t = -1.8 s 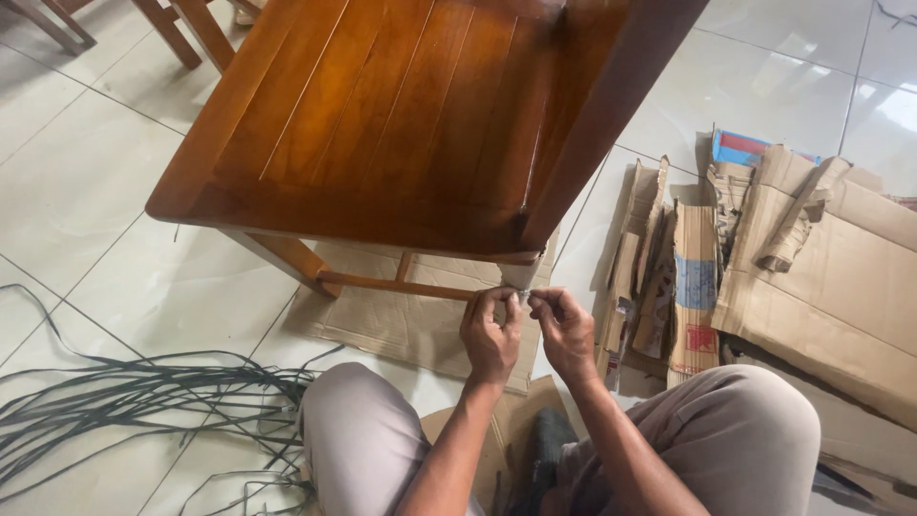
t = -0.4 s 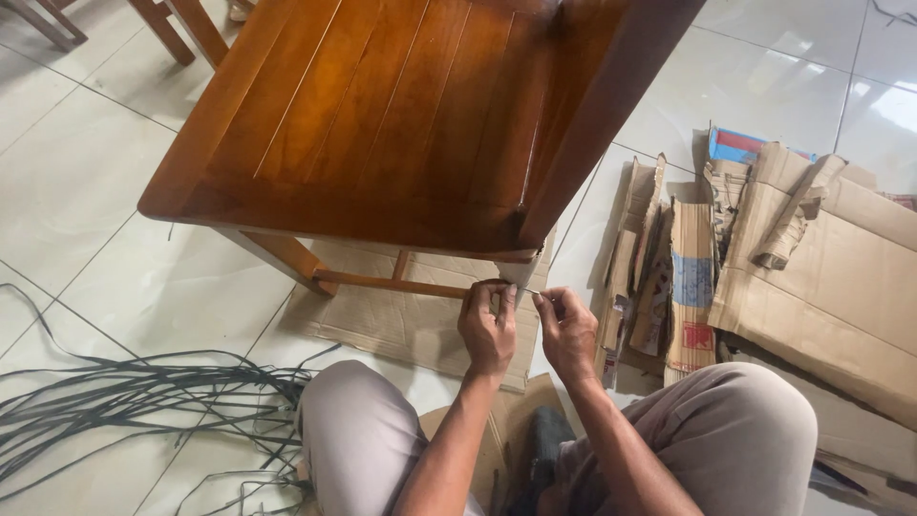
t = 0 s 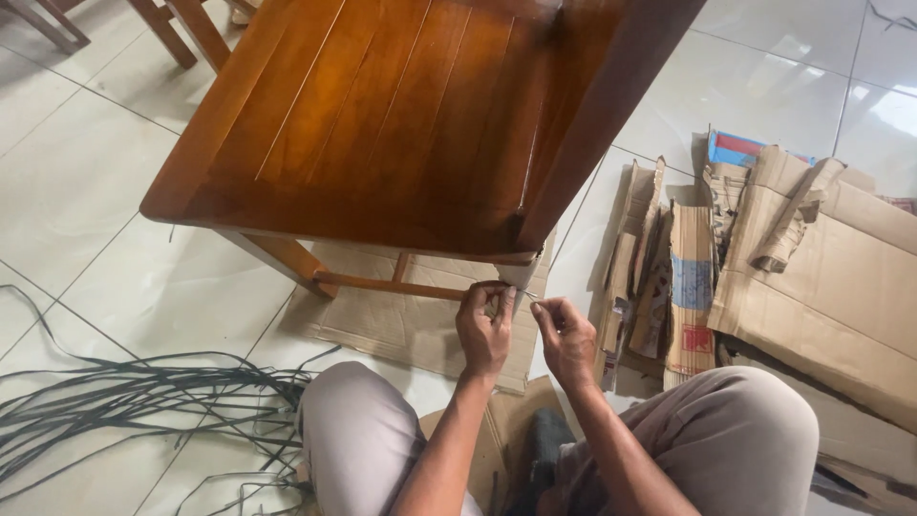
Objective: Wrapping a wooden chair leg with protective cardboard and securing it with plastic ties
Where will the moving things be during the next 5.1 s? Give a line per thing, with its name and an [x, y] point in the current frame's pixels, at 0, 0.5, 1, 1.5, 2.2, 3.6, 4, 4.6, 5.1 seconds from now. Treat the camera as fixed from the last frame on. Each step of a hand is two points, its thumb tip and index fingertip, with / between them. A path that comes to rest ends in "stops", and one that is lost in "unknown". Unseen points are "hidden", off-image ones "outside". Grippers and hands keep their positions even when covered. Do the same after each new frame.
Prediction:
short black plastic tie: [526, 294] [503, 277] stops
left hand: [515, 288]/[508, 291] [519, 299]/[495, 271] [506, 308]/[488, 282] [457, 334]/[451, 323] [391, 415]/[386, 411] [334, 465]/[331, 476] [315, 468]/[314, 471] [294, 482]/[303, 480] [292, 489]/[308, 483]
right hand: [534, 307]/[537, 310] [519, 319]/[523, 322] [507, 344]/[509, 340] [483, 370]/[484, 364] [427, 409]/[428, 400] [386, 446]/[386, 438] [392, 446]/[391, 440] [357, 478]/[338, 464] [329, 432]/[331, 415]

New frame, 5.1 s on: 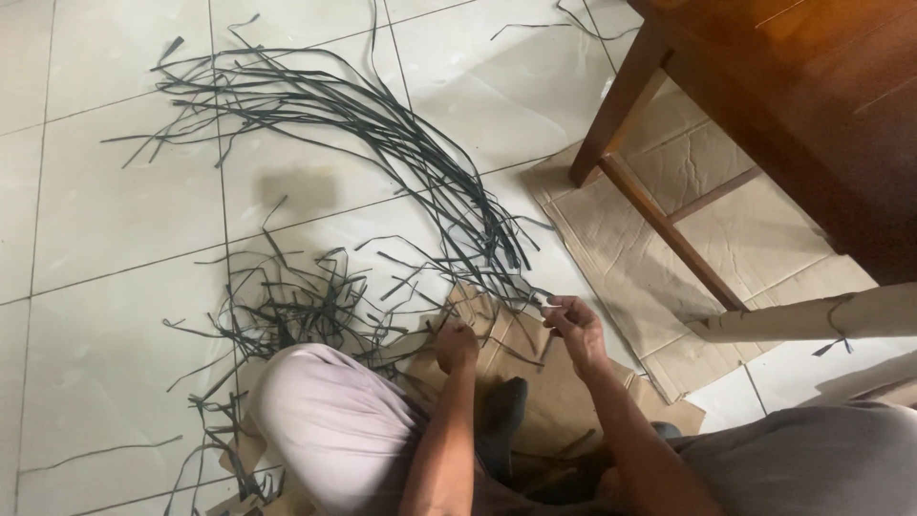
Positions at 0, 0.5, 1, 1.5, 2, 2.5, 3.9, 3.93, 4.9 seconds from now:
long black plastic tie: hidden hidden hidden [538, 321] [538, 322] [559, 326] [620, 320] [623, 320] [844, 427]
left hand: [457, 322]/[464, 329] [464, 326]/[467, 328] [448, 321]/[452, 321] [447, 318]/[447, 319] [503, 300]/[512, 322] [554, 314]/[550, 308] [563, 289]/[569, 287] [568, 290]/[574, 288] [756, 339]/[758, 334]
right hand: [543, 312]/[548, 302] [560, 342]/[560, 330] [524, 373]/[522, 369] [557, 315]/[560, 304] [559, 328]/[548, 321] [575, 317]/[562, 310] [631, 321]/[632, 321] [635, 323]/[634, 322] [914, 425]/[903, 429]

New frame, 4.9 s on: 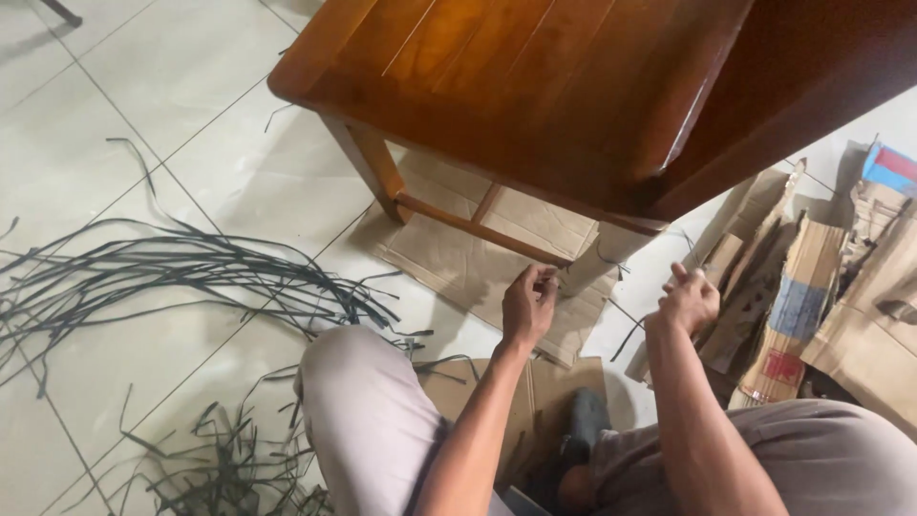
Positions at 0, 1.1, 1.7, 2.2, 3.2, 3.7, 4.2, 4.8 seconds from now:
long black plastic tie: [665, 298] [593, 241] [589, 286] [581, 303] [578, 288] [579, 295] [576, 292] [586, 290]
left hand: [555, 281]/[557, 274] [562, 257]/[553, 260] [559, 284]/[561, 296] [578, 300]/[579, 307] [572, 309]/[579, 306] [570, 310]/[571, 312] [574, 295]/[570, 300] [579, 287]/[573, 287]
right hand: [701, 272]/[698, 277] [616, 245]/[618, 249] [616, 280]/[608, 280] [583, 314]/[584, 316] [574, 291]/[580, 287] [584, 304]/[582, 297] stops

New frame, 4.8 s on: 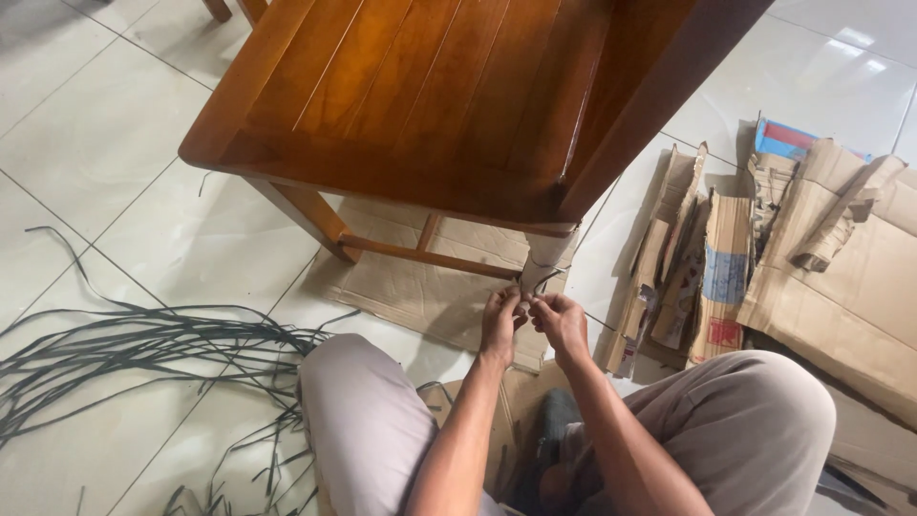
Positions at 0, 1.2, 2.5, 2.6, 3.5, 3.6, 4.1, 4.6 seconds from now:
left hand: [523, 291]/[519, 292] [508, 289]/[504, 294] [522, 312]/[528, 304] [523, 314]/[530, 307] [530, 291]/[538, 287] [525, 291]/[540, 282] [532, 284]/[543, 284] [533, 289]/[539, 285]
right hand: [529, 299]/[532, 303] [557, 290]/[557, 292] [551, 284]/[551, 280] [552, 285]/[552, 284] [535, 294]/[535, 289] [537, 292]/[535, 287] stops

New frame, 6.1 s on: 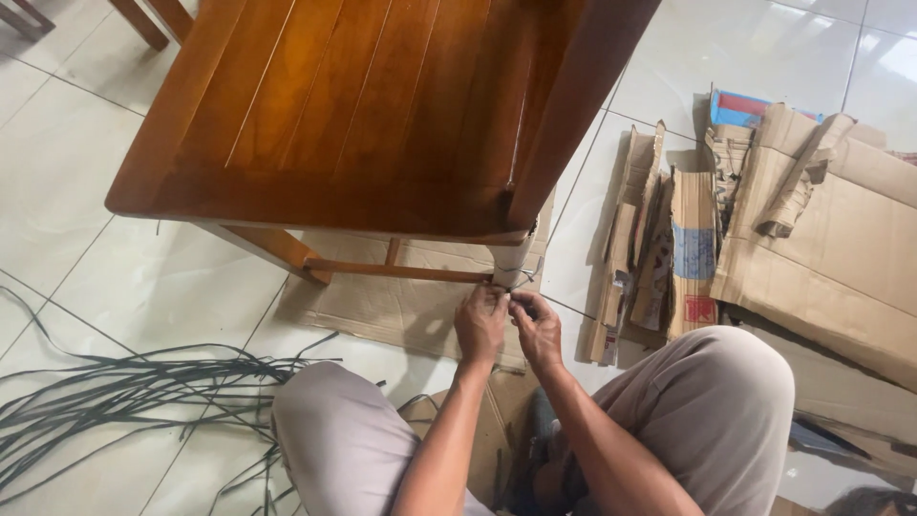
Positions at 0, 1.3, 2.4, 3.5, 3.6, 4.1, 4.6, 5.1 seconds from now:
long black plastic tie: [509, 294] [516, 296] [489, 287] stops
left hand: [507, 296]/[498, 294] [491, 292]/[494, 295] [521, 296]/[492, 292] [486, 342]/[482, 343] [483, 355]/[479, 353] [431, 407]/[429, 407] [365, 461]/[360, 460] [350, 478]/[354, 480]
right hand: [511, 305]/[511, 293] [526, 310]/[527, 309] [547, 313]/[543, 316] [491, 362]/[492, 361] [485, 369]/[486, 368] [443, 400]/[443, 390] [372, 450]/[379, 431] [355, 445]/[360, 435]

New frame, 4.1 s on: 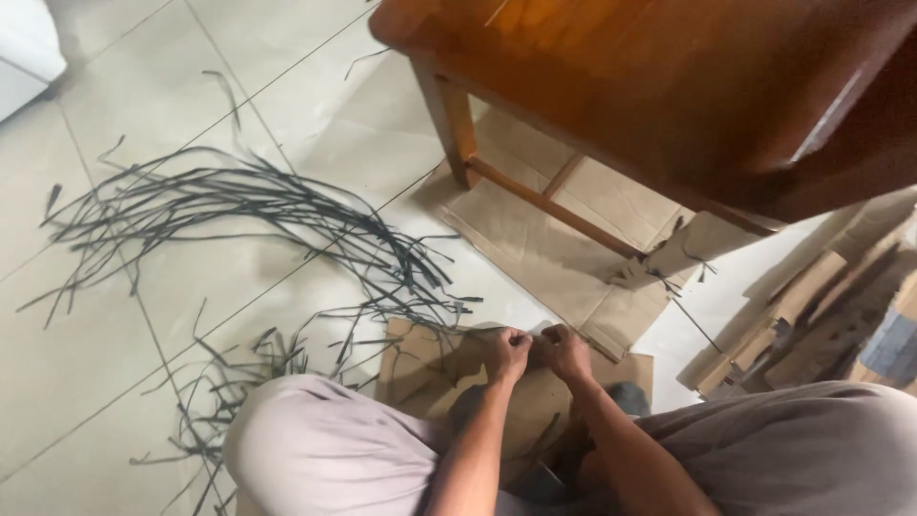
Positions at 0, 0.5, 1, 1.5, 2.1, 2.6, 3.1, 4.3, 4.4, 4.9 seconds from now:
bent black plastic tie: hidden [454, 344] [442, 337] [433, 336] [436, 338] [438, 341] [422, 334] [434, 319] [436, 319] [426, 345]
left hand: [532, 341]/[528, 341] [449, 358]/[445, 355] [433, 364]/[435, 368] [449, 360]/[419, 351] [418, 356]/[420, 358] [370, 362]/[364, 360] [384, 324]/[381, 323] [409, 324]/[407, 327] [404, 326]/[404, 328] [295, 391]/[300, 396]
right hand: [542, 341]/[544, 334] [466, 349]/[475, 339] [451, 339]/[456, 334] [444, 347]/[445, 344] [451, 347]/[454, 343] [457, 349]/[459, 346] [452, 333]/[453, 332] [457, 313]/[463, 323] [457, 315]/[463, 324] [444, 360]/[438, 349]

